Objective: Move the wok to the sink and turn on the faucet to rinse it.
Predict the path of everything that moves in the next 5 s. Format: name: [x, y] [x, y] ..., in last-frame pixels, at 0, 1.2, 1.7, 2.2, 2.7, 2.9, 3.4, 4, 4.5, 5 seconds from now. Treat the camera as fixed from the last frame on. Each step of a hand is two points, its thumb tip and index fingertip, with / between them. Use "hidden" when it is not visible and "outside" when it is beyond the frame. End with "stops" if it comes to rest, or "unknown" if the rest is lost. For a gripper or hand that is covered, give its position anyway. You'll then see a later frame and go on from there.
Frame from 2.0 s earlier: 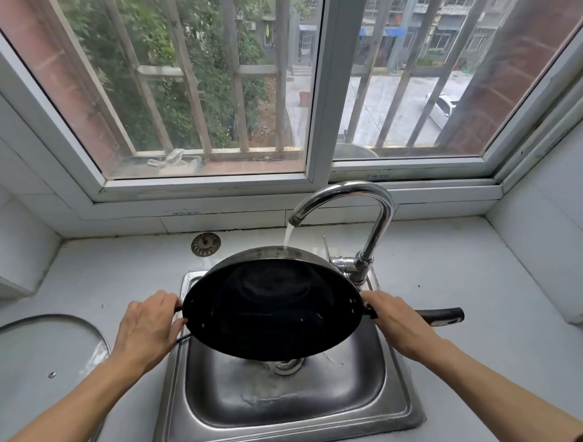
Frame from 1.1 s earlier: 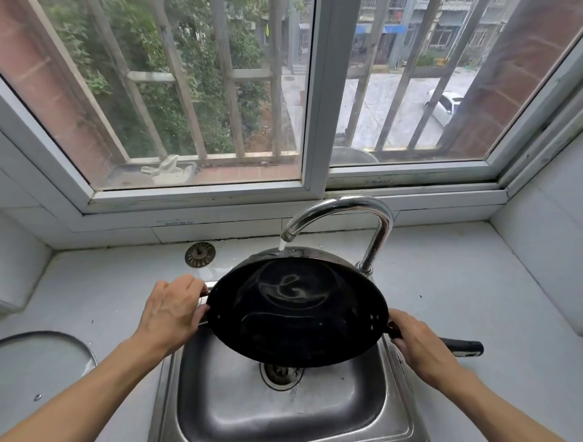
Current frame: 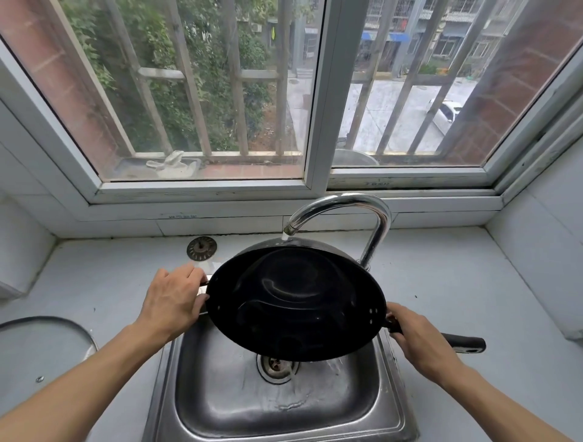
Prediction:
black wok with long handle: [296, 301] [239, 306] [236, 304] [258, 302] [287, 303] [297, 307] [292, 315] [267, 333] [263, 354] [262, 357]
left hand: [199, 304]/[197, 291] [145, 346]/[141, 338] [146, 350]/[138, 342] [161, 332]/[159, 321] [191, 314]/[189, 303] [202, 315]/[198, 303] [201, 309]/[194, 302] [173, 318]/[178, 305] [172, 317]/[173, 310] [173, 328]/[174, 320]
right hand: [393, 334]/[377, 308] [347, 288]/[333, 275] [348, 284]/[326, 267] [367, 303]/[348, 282] [390, 325]/[376, 302] [400, 330]/[386, 309] [397, 332]/[382, 307] [373, 327]/[366, 309] [372, 341]/[362, 322] [368, 349]/[360, 336]

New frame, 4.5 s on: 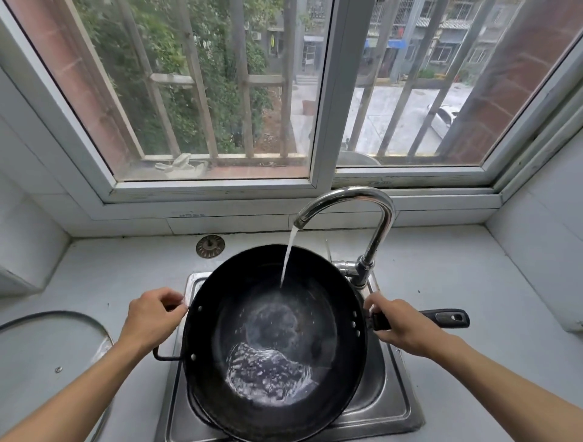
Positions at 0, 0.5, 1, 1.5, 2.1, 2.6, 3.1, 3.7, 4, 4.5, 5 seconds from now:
black wok with long handle: [274, 344] [273, 346] [274, 345] [276, 347] [279, 346] [279, 342] [277, 345] [276, 352] [277, 350] [282, 352] [285, 374]
chrome faucet lever: [330, 256] [330, 256] [330, 256] [330, 256] [331, 250] [334, 244] [334, 255] stops
left hand: [186, 308]/[187, 302] [187, 319]/[188, 312] [191, 331]/[187, 311] [187, 353]/[188, 322] [189, 346]/[197, 325] [188, 346]/[198, 325] [196, 358]/[204, 319] [147, 379]/[183, 346] [145, 363]/[177, 345] [149, 364]/[173, 354] [141, 389]/[172, 376]
right hand: [379, 331]/[368, 313] [374, 339]/[366, 326] [371, 344]/[365, 328] [355, 321]/[351, 301] [321, 272]/[326, 249] [327, 260]/[332, 246] [354, 304]/[342, 278] [372, 359]/[356, 313] [372, 352]/[349, 325] [382, 333]/[359, 322] [391, 342]/[368, 326]

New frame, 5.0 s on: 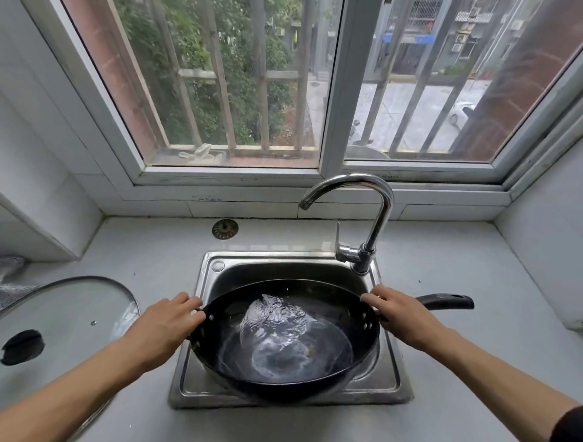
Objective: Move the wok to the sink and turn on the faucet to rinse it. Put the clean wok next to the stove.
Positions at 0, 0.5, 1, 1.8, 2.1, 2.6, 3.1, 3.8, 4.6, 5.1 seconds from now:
black wok with long handle: [284, 339] [289, 340] [284, 341] [286, 338] [290, 343] [292, 344] [311, 351] outside hidden hidden
left hand: [161, 339]/[188, 331] [174, 322]/[203, 319] [172, 319]/[203, 312] [166, 319]/[195, 316] [159, 344]/[193, 334] [157, 338]/[198, 321] [183, 367]/[222, 319] [230, 376]/[286, 343] outside unknown
right hand: [384, 321]/[364, 305] [390, 311]/[374, 306] [387, 313]/[373, 307] [389, 310]/[376, 303] [393, 317]/[380, 306] [397, 314]/[384, 301] [417, 319]/[403, 304] outside unknown

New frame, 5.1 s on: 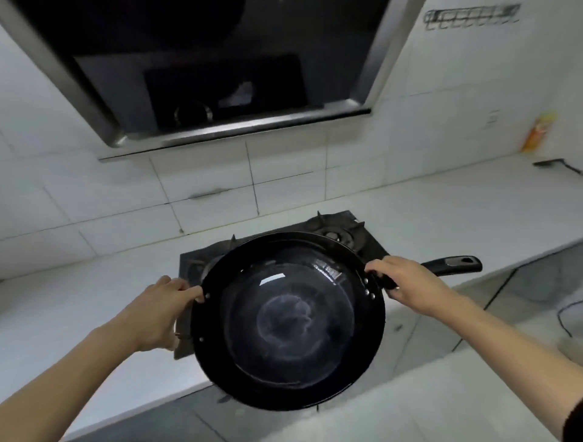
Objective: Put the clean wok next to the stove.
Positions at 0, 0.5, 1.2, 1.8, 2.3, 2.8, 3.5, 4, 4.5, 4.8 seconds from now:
black wok with long handle: [288, 321] [397, 263] [501, 236] [478, 214] [445, 210] [433, 209] [426, 208] [428, 199] [434, 193] [438, 193]
left hand: [178, 342]/[204, 300] [314, 254]/[337, 232] [413, 224]/[436, 207] [407, 218]/[422, 200] [388, 219]/[394, 203] [380, 223]/[383, 207] [374, 214]/[378, 202] [405, 210]/[403, 209] [422, 219]/[422, 219] [434, 228]/[424, 225]
right hand: [389, 292]/[365, 272] [513, 275]/[489, 250] outside [552, 214]/[535, 199] [496, 207]/[480, 197] [476, 205]/[461, 196] [469, 207]/[458, 197] [473, 222]/[468, 211] [475, 217]/[466, 211] [470, 220]/[468, 215]

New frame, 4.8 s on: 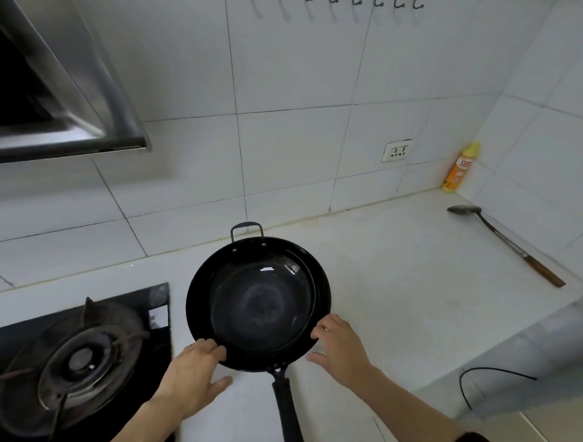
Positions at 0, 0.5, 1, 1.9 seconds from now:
black wok with long handle: [259, 304] [241, 310] [219, 317] [239, 326]
left hand: [233, 377]/[227, 360] [216, 373]/[206, 362] [199, 383]/[190, 370] [213, 414]/[195, 389]
right hand: [304, 355]/[311, 336] [283, 360]/[294, 345] [267, 362]/[278, 343] [303, 375]/[298, 343]

